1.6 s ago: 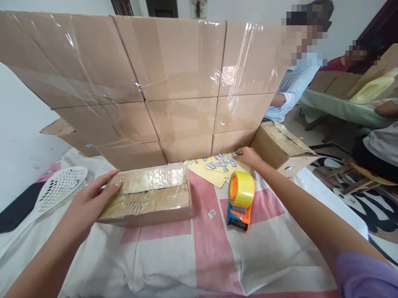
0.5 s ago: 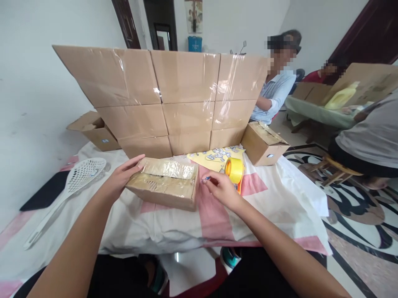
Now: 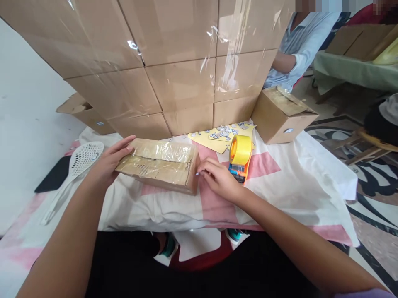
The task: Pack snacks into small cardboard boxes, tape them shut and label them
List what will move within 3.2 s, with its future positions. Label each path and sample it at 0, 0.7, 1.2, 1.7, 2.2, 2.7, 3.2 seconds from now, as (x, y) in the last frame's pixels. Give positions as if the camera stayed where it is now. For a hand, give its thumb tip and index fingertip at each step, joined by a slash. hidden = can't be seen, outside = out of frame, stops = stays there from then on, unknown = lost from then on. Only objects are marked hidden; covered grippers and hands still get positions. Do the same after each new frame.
right hand: (203, 173)/(197, 176) (198, 176)/(198, 173) (200, 176)/(196, 176) (196, 176)/(196, 169) (195, 178)/(192, 174) (193, 184)/(187, 171) (193, 188)/(186, 177)

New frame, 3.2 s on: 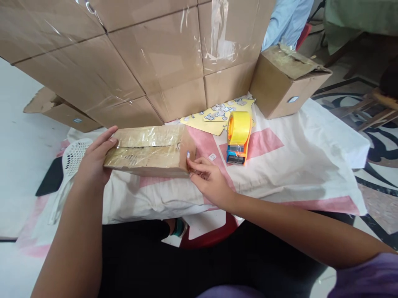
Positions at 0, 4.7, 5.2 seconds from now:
taped small cardboard box: (149, 151) (287, 84) (287, 84)
small cardboard box with torn flaps: (61, 110) (61, 110) (46, 106)
small blue-white label sticker: (188, 155) (295, 101) (295, 101)
left hand: (119, 140)/(116, 128) (97, 129)/(103, 126) (69, 110)/(58, 107)

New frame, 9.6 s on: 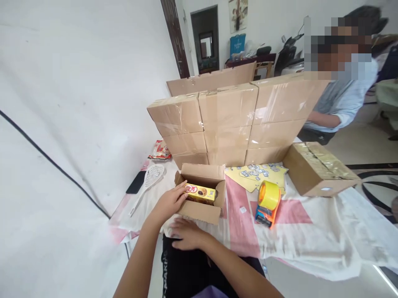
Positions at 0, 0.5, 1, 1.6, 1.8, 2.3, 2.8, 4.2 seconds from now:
left hand: (187, 192)/(190, 190) (186, 193)/(192, 183) (186, 191)/(191, 184) (185, 199)/(189, 190) (188, 201)/(191, 190) (194, 198)/(198, 185) (166, 212)/(169, 201) (173, 202)/(172, 204)
right hand: (173, 246)/(170, 241) (253, 258)/(240, 234) (251, 258)/(239, 231) (249, 255)/(238, 233) (247, 254)/(239, 234) (249, 257)/(239, 235) (246, 256)/(238, 234) (246, 254)/(240, 235)

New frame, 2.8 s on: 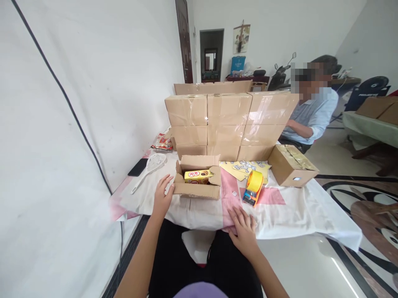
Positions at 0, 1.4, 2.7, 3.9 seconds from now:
left hand: (173, 184)/(175, 177) (177, 178)/(176, 181) (182, 175)/(187, 168) (212, 190)/(207, 175)
right hand: (233, 228)/(228, 211) (234, 226)/(230, 211) (217, 174)/(212, 179) unknown

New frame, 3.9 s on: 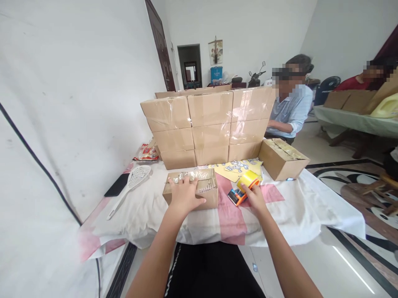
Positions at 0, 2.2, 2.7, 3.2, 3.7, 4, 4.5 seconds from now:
left hand: (205, 198)/(197, 181) (230, 213)/(226, 205) (232, 212)/(225, 197) (236, 217)/(229, 206) (235, 232)/(233, 225) (234, 234)/(231, 229) (234, 226)/(227, 224)

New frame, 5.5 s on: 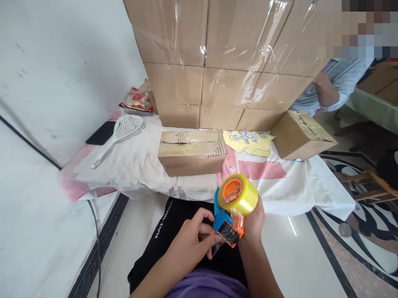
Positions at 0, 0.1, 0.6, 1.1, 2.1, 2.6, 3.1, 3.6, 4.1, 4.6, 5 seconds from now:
tape dispenser with yellow roll: (234, 209) (232, 209) (224, 210) (223, 209) (223, 202) (222, 200) (222, 198) (233, 189) (246, 148) (243, 146) (243, 146)
left hand: (220, 237)/(213, 227) (216, 237)/(209, 229) (209, 235)/(202, 229) (207, 235)/(199, 229) (215, 240)/(206, 214) (211, 234)/(210, 211) (208, 227)/(207, 209) (201, 226)/(200, 211) (190, 201)/(178, 185) (191, 206)/(184, 187) (183, 212)/(176, 193)
right hand: (250, 192)/(245, 191) (247, 192)/(244, 191) (243, 190)/(234, 190) (236, 191)/(232, 194) (236, 187)/(230, 187) (236, 186)/(232, 187) (237, 185)/(232, 186) (250, 178)/(241, 175) (250, 145)/(251, 139) (205, 198)/(205, 193) (193, 205)/(189, 191)

